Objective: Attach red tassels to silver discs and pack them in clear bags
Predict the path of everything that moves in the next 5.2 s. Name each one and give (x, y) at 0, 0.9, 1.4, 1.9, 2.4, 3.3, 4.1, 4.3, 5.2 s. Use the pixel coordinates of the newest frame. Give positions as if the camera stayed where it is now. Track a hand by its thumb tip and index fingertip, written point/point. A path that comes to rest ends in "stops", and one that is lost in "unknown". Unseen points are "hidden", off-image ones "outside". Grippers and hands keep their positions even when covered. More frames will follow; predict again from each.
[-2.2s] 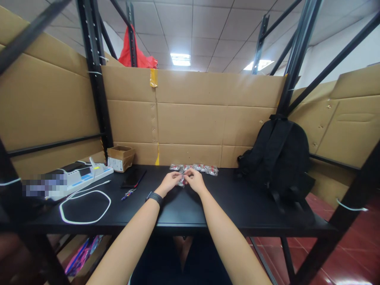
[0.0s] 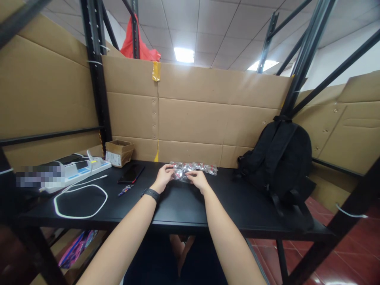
silver disc with red tassel: (179, 173) (189, 176) (188, 182) (186, 186) (188, 185) (212, 184) stops
small clear plastic bag: (180, 175) (165, 172) (157, 171) (157, 171) (156, 168) hidden (152, 164) stops
silver disc with red tassel: (173, 164) (173, 164) (173, 164) (173, 164) (173, 164) (173, 164) (173, 164) (175, 169) (181, 176)
small clear plastic bag: (176, 164) (176, 164) (176, 164) (176, 164) (176, 164) (176, 164) (176, 164) (178, 168) (180, 176)
left hand: (177, 170)/(174, 167) (158, 167)/(158, 164) (186, 187)/(186, 183) (183, 186)/(185, 184) (170, 178)/(168, 173) (158, 168)/(159, 168) (178, 170)/(178, 166) (174, 173)/(173, 172) (180, 175)/(182, 177)
right hand: (186, 176)/(185, 174) (191, 175)/(192, 176) (191, 175)/(191, 178) (188, 191)/(185, 183) (188, 190)/(186, 187) (189, 183)/(187, 180) (187, 183)/(185, 181) (187, 182)/(185, 180) (185, 183)/(181, 179)

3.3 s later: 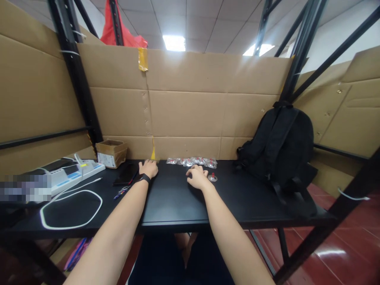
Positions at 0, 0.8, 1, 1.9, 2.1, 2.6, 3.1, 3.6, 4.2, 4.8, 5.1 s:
silver disc with red tassel: (172, 161) (172, 161) (175, 166) (178, 175) (176, 175) (173, 172) (177, 169) (178, 165) (180, 168) (185, 170) (182, 171)
small clear plastic bag: (173, 161) (173, 161) (174, 166) (177, 175) (176, 176) (174, 173) (178, 170) (180, 167) (179, 172) (163, 181) (163, 181)
left hand: (155, 166)/(157, 166) (177, 166)/(176, 162) (173, 170)/(172, 168) (179, 172)/(181, 174) (178, 168)/(180, 171) (174, 162)/(176, 166) (177, 164)/(177, 163) (174, 162)/(174, 161) (178, 164)/(179, 164) (159, 170)/(156, 166) (184, 175)/(183, 166)
right hand: (189, 179)/(187, 176) (187, 179)/(185, 177) (187, 178)/(185, 176) (185, 179)/(181, 176) (183, 178)/(181, 174) (186, 173)/(184, 170) (189, 166)/(193, 160) (185, 168)/(185, 164) (183, 169)/(182, 168) (188, 168)/(189, 169) (186, 170)/(186, 171)

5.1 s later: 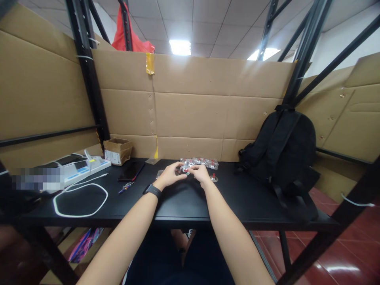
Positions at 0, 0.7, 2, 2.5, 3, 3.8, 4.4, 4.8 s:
silver disc with red tassel: (185, 169) (197, 180) stops
small clear plastic bag: (161, 173) (171, 173) (154, 157) (159, 160) (154, 160) stops
silver disc with red tassel: (185, 162) (185, 162) (185, 162) (185, 162) (198, 162) (191, 158) (184, 164) (180, 165)
small clear plastic bag: (185, 162) (185, 162) (185, 162) (185, 162) (198, 162) (191, 158) (185, 164) (184, 164)
left hand: (186, 174)/(185, 166) (172, 182)/(170, 166) (151, 153)/(152, 151) (161, 152)/(160, 155) (193, 167)/(194, 157) (187, 161)/(187, 155) (189, 167)/(190, 162) (183, 163)/(184, 161)
right hand: (189, 169)/(189, 170) (199, 177)/(200, 174) (199, 167)/(197, 165) (205, 162)/(205, 162) (206, 162)/(207, 161) (193, 162)/(192, 161) (190, 165)/(189, 165) (195, 162)/(194, 164)

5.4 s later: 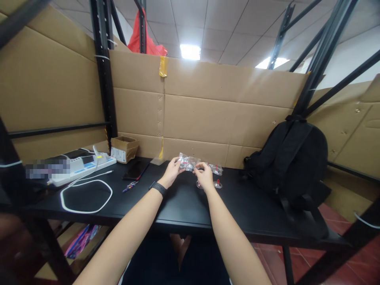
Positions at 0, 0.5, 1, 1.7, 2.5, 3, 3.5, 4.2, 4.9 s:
silver disc with red tassel: (185, 163) (188, 164) (190, 166) (190, 166) (193, 164) (202, 169) (210, 178) (209, 181) (209, 181)
small clear plastic bag: (188, 163) (190, 164) (189, 165) (179, 157) (162, 160) stops
left hand: (182, 160)/(182, 159) (186, 162)/(186, 160) (187, 162)/(189, 161) (183, 161)/(177, 154) (164, 161)/(161, 160) (170, 160)/(173, 156) (200, 181)/(201, 177) (188, 173)/(188, 166) (188, 170)/(189, 170)
right hand: (195, 168)/(196, 166) (194, 167)/(192, 165) (192, 169)/(192, 169) (193, 167)/(193, 166) (194, 166)/(194, 166) (203, 170)/(204, 170) (213, 179)/(213, 181) (215, 175)/(214, 176) (210, 172)/(210, 173)

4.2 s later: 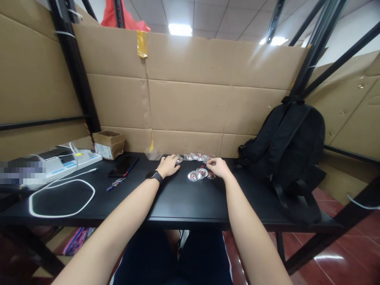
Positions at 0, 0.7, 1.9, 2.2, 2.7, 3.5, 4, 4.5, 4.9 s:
silver disc with red tassel: (179, 159) (178, 161) (185, 159) (188, 158) (192, 158) (195, 157) stops
small clear plastic bag: (179, 159) (179, 161) (188, 160) (189, 159) (191, 156) (159, 155) (153, 154) stops
left hand: (180, 165)/(180, 159) (179, 163)/(180, 163) (186, 156)/(184, 155) (185, 155)/(186, 153) (190, 160)/(189, 155) (157, 154)/(158, 152) (151, 157)/(150, 153) (150, 152)/(152, 152) (150, 159)/(152, 157)
right hand: (208, 166)/(207, 167) (203, 163)/(202, 164) (199, 162)/(197, 160) (195, 162)/(193, 160) (194, 161)/(194, 161) (198, 159)/(199, 160) stops

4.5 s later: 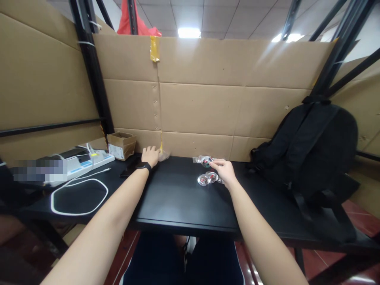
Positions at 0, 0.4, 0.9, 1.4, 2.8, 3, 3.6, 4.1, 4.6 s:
small clear plastic bag: (163, 154) (163, 156) (165, 155) (167, 155) (170, 161) (169, 162) (169, 164) (169, 161) (167, 160)
left hand: (159, 154)/(161, 154) (160, 160)/(161, 158) (165, 160)/(162, 159) (166, 157)/(164, 158) (169, 167)/(169, 167) unknown

